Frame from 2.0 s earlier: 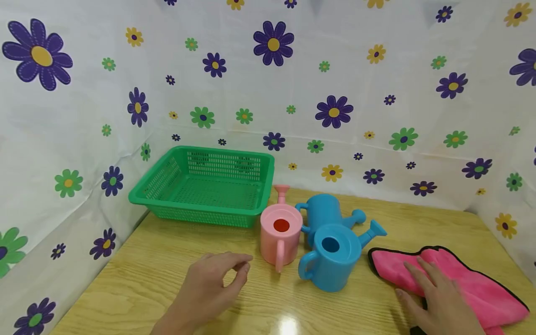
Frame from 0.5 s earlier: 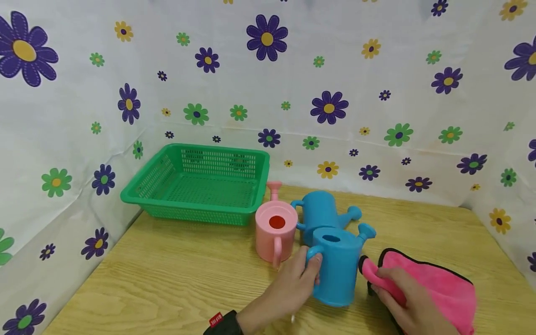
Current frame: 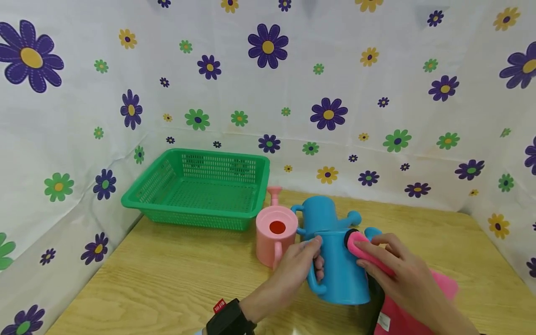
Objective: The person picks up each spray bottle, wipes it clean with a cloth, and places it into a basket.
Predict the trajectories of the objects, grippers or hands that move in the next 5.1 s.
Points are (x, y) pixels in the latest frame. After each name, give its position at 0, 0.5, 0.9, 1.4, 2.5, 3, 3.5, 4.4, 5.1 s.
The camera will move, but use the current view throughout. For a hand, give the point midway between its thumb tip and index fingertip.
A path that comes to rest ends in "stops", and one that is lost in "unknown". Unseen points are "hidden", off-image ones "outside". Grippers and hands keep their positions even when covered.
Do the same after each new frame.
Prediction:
blue watering can: (343, 267) (340, 269) (340, 268) (329, 246) (321, 239) (323, 249) (326, 259) (324, 262) (320, 248)
pink cloth with black trim: (406, 305) (397, 305) (396, 307) (406, 290) (400, 284) (395, 287) (383, 306) stops
left hand: (309, 243) (305, 240) (306, 238) (295, 227) (277, 220) (281, 225) (285, 234) (284, 236) (275, 226)
right hand: (346, 249) (339, 240) (339, 247) (326, 261) (322, 278) (326, 264) (334, 254) (342, 250) (333, 258)

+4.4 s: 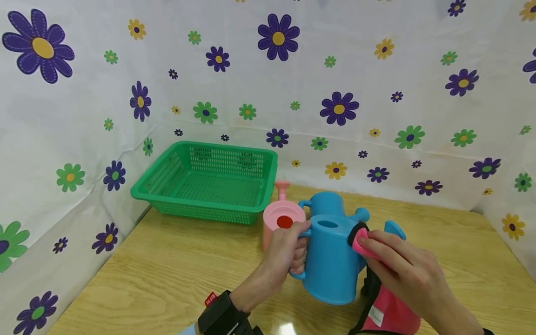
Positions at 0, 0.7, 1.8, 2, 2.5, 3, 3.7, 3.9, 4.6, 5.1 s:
blue watering can: (332, 260) (328, 245) (313, 228) (312, 229) (318, 235) (324, 244) (325, 252) stops
left hand: (292, 232) (283, 223) (263, 213) (263, 213) (269, 218) (277, 224) (282, 228) (281, 228) (276, 228) (280, 228)
right hand: (351, 248) (342, 256) (334, 266) (335, 265) (336, 258) (340, 251) (345, 244) (344, 244) (342, 247) (347, 245)

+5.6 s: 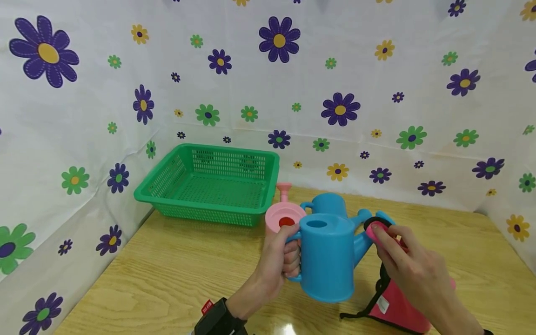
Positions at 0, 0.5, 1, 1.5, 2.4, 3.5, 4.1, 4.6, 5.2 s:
blue watering can: (327, 258) (324, 259) (321, 258) (321, 259) (323, 256) (317, 249) (322, 255) (325, 259) (326, 262)
pink cloth with black trim: (397, 302) (398, 301) (398, 298) (394, 300) (395, 310) (393, 311) (387, 302) (387, 294) (387, 288)
left hand: (282, 235) (280, 235) (276, 235) (275, 236) (275, 236) (267, 232) (272, 236) (273, 238) (274, 242)
right hand: (359, 237) (367, 233) (372, 229) (366, 232) (348, 246) (341, 256) (354, 236) (366, 226) (371, 218)

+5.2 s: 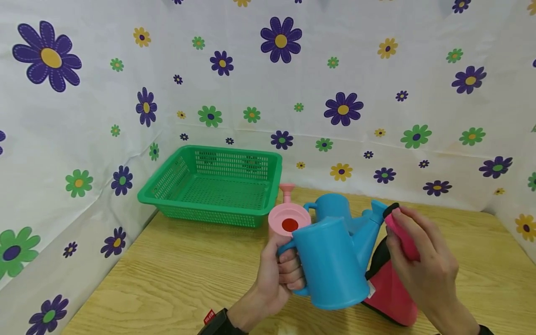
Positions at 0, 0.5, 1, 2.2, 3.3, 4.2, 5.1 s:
blue watering can: (330, 263) (324, 243) (314, 228) (308, 221) (314, 225) (316, 226) (314, 221)
pink cloth with black trim: (392, 290) (391, 293) (373, 296) (366, 308) (370, 295) (371, 298) (370, 302)
left hand: (277, 244) (273, 240) (266, 234) (264, 230) (269, 228) stops
right hand: (375, 220) (372, 230) (346, 237) (316, 263) (344, 230) (344, 232) (326, 249)

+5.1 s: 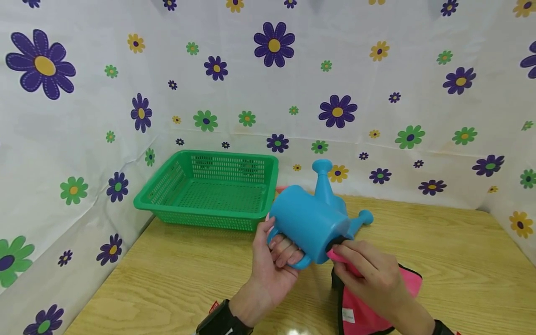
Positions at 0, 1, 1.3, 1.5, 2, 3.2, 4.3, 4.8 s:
pink cloth with black trim: (366, 302) (363, 309) (363, 306) (362, 302) (361, 276) (352, 286) (346, 290) (354, 283)
right hand: (322, 251) (313, 262) (322, 258) (327, 263) (346, 232) (320, 253) (314, 263) (344, 243)

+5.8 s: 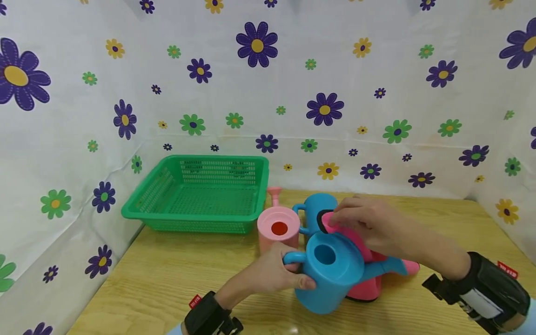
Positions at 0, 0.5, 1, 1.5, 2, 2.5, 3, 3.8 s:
pink cloth with black trim: (367, 259) (365, 282) (327, 259) (334, 268) (343, 273) (335, 254) (366, 259) (362, 259)
left hand: (292, 269) (294, 274) (298, 279) (297, 280) (297, 281) (295, 283) stops
right hand: (324, 223) (312, 245) (318, 265) (327, 277) (332, 282) (329, 260) (335, 247) (331, 249)

